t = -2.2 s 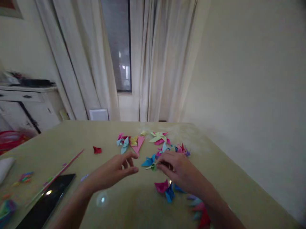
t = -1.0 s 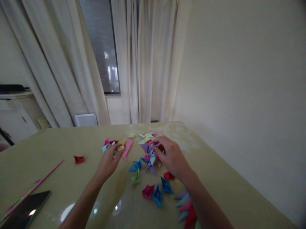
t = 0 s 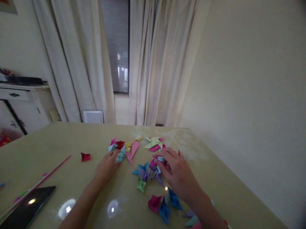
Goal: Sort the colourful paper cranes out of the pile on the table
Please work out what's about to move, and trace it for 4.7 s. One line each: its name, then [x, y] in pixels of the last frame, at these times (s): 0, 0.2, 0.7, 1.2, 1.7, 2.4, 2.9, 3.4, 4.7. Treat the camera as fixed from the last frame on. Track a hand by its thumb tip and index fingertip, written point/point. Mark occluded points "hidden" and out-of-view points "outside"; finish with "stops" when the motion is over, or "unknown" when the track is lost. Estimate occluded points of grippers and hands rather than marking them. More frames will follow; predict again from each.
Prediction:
pink paper plane: [134, 149] [134, 149] [134, 149] [135, 152] [132, 164] [127, 162] [129, 162] [151, 154] outside
light blue paper crane: [121, 155] [121, 155] [154, 162] stops
left hand: [118, 161]/[120, 155] [121, 156]/[123, 158] [151, 158]/[152, 157] [130, 162]/[131, 160] [124, 163]/[124, 163] [121, 165]/[125, 159] [120, 170]/[123, 165] [146, 159]/[147, 162] outside/[177, 228]
right hand: [157, 161]/[153, 156] [157, 161]/[153, 157] [159, 160]/[154, 160] [160, 162]/[154, 156] [158, 167]/[153, 160] [156, 169]/[150, 162] [156, 170]/[148, 161] [162, 160]/[170, 138] outside

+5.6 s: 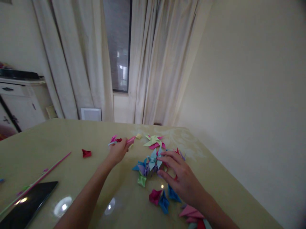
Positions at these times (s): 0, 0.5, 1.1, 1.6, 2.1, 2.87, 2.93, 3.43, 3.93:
pink paper plane: [130, 141] [192, 179] [197, 210] [201, 207] stops
yellow paper boat: [123, 153] [123, 153] [136, 166] [150, 179] [161, 184] [159, 195] [160, 194] [159, 181] [159, 181]
light blue and red paper boats: [114, 146] [114, 146] [114, 146] [114, 146] [116, 146] [115, 143] [118, 144] [155, 162] [152, 159]
left hand: [131, 145]/[129, 147] [170, 177]/[168, 186] [98, 204]/[101, 198] [151, 186]/[152, 172] [124, 148]/[112, 137] [122, 141]/[120, 137] [122, 138]/[121, 136] [155, 144]/[160, 145] [152, 142]/[159, 145]
right hand: [162, 169]/[158, 158] [201, 176]/[196, 175] [195, 189]/[192, 179] [160, 178]/[159, 181] [167, 179]/[166, 182] [165, 186]/[164, 190] [167, 186]/[165, 189] [154, 165]/[155, 147] [151, 166]/[150, 152]

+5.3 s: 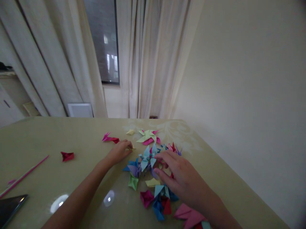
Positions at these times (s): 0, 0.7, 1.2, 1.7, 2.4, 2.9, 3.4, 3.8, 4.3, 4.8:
light green paper boat: [133, 183] [133, 183] [133, 183] [133, 183] [133, 183] [133, 183] [141, 181] [141, 176] [142, 171] [142, 166]
yellow paper boat: [131, 149] [167, 175] hidden hidden [165, 175] stops
light blue paper crane: [148, 158] [148, 158] [148, 158] [148, 158] [148, 158] [148, 158] [148, 158] [151, 154] [154, 152] [161, 150]
dark red paper boat: [115, 140] [115, 139] hidden hidden [178, 189] stops
blue paper crane: [130, 167] [130, 167] [130, 167] [130, 167] [130, 167] [130, 167] [130, 167] [137, 159] hidden hidden
left hand: [133, 149]/[134, 148] [120, 142]/[125, 139] [165, 160]/[165, 146] unknown
right hand: [156, 169]/[153, 159] [171, 169]/[167, 162] [162, 165]/[157, 161] [161, 182]/[157, 171] [179, 168]/[174, 169] [178, 166]/[170, 164] [180, 171]/[175, 172] [173, 172]/[165, 174] [176, 155]/[175, 143] [189, 150]/[185, 141]

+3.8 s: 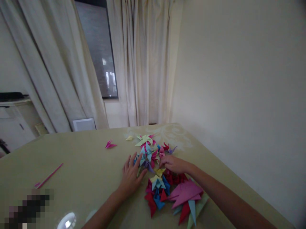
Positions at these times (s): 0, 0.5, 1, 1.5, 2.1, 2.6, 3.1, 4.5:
light green paper boat: [140, 172] [140, 168] [141, 165] [141, 165] [141, 164] [141, 163] [140, 166] [137, 180]
magenta paper crane: [110, 146] [110, 146] [110, 146] [110, 146] [110, 146] [110, 146] [110, 145] [142, 157]
small yellow paper boat: [130, 138] [130, 138] [130, 138] [130, 138] [137, 156] [145, 178] stops
light blue paper crane: [147, 153] [150, 152] [156, 148] stops
left hand: [143, 168]/[141, 155] [150, 162]/[148, 149] [141, 145]/[141, 137] [132, 138]/[133, 137] [152, 169]/[155, 167] [138, 167]/[141, 166] [114, 145]/[111, 141] [138, 167]/[139, 164]
right hand: [166, 167]/[160, 169] [170, 153]/[168, 143] [181, 148]/[177, 141] [182, 147]/[179, 142] [181, 149]/[179, 143] stops

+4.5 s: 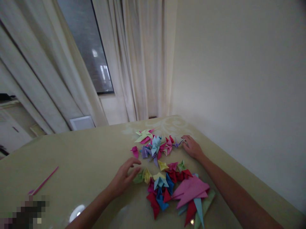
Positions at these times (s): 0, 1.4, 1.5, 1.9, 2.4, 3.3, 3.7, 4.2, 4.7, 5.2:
light green paper boat: [139, 177] hidden hidden hidden hidden [157, 164] stops
red paper boat: [153, 205] [153, 205] [153, 205] [153, 207] [171, 187] [165, 179] stops
pink paper plane: [192, 190] [192, 190] [192, 190] [184, 191] [194, 202] [190, 201] [193, 198] [193, 196] [182, 204] [179, 183]
yellow paper boat: [159, 176] hidden hidden [162, 177] [165, 172] [170, 164] hidden hidden hidden hidden
yellow paper boat: [163, 166] [163, 166] [163, 166] [163, 166] [171, 160] [171, 157] stops
small yellow paper boat: [147, 176] [155, 172] [155, 173] [152, 172] [157, 167] [165, 159] stops
blue paper boat: [162, 200] [162, 200] [162, 200] [161, 204] [180, 186] [176, 179] [176, 179] [176, 179] [176, 179] hidden
blue paper boat: [170, 184] [170, 184] [170, 184] [170, 184] [183, 174] [180, 167] [180, 167] [180, 167] [180, 167] hidden
stack of coloured paper planes: [196, 209] [196, 209] [196, 209] [196, 210] [207, 218] [191, 214] [195, 216] [195, 223] [184, 198] [177, 182]
left hand: [138, 166]/[139, 162] [159, 178]/[161, 164] [161, 178]/[164, 164] [161, 225]/[168, 180] [179, 198]/[180, 168] [196, 221]/[189, 191] [192, 216]/[189, 195] [186, 212]/[187, 194] [150, 165]/[152, 161] [151, 130]/[151, 130]
right hand: [183, 142]/[180, 138] [190, 139]/[186, 135] [192, 144]/[187, 141] [201, 227]/[182, 188] outside/[189, 198] outside/[180, 191] [195, 222]/[183, 189] [196, 200]/[190, 180] [184, 208]/[180, 192] [177, 186]/[176, 163]

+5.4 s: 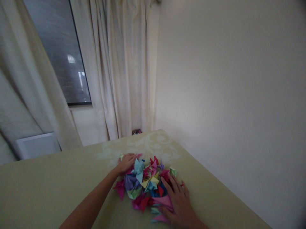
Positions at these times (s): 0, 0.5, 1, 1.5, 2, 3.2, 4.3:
pale green paper pinwheel: [122, 158] [112, 186] outside [113, 187] hidden outside [93, 224]
magenta paper pinwheel: [128, 170] [110, 222] [128, 223] outside outside outside outside
light blue paper crane: [139, 169] [126, 206] hidden hidden hidden hidden hidden
left hand: [135, 155]/[137, 159] [111, 217]/[115, 196] outside [148, 198]/[144, 174] [81, 207]/[80, 188] [76, 207]/[77, 211] outside
right hand: [159, 209]/[160, 178] [132, 174]/[132, 161] [78, 221]/[77, 197] [152, 165]/[152, 152] [129, 162]/[130, 153] outside [86, 202]/[76, 183]

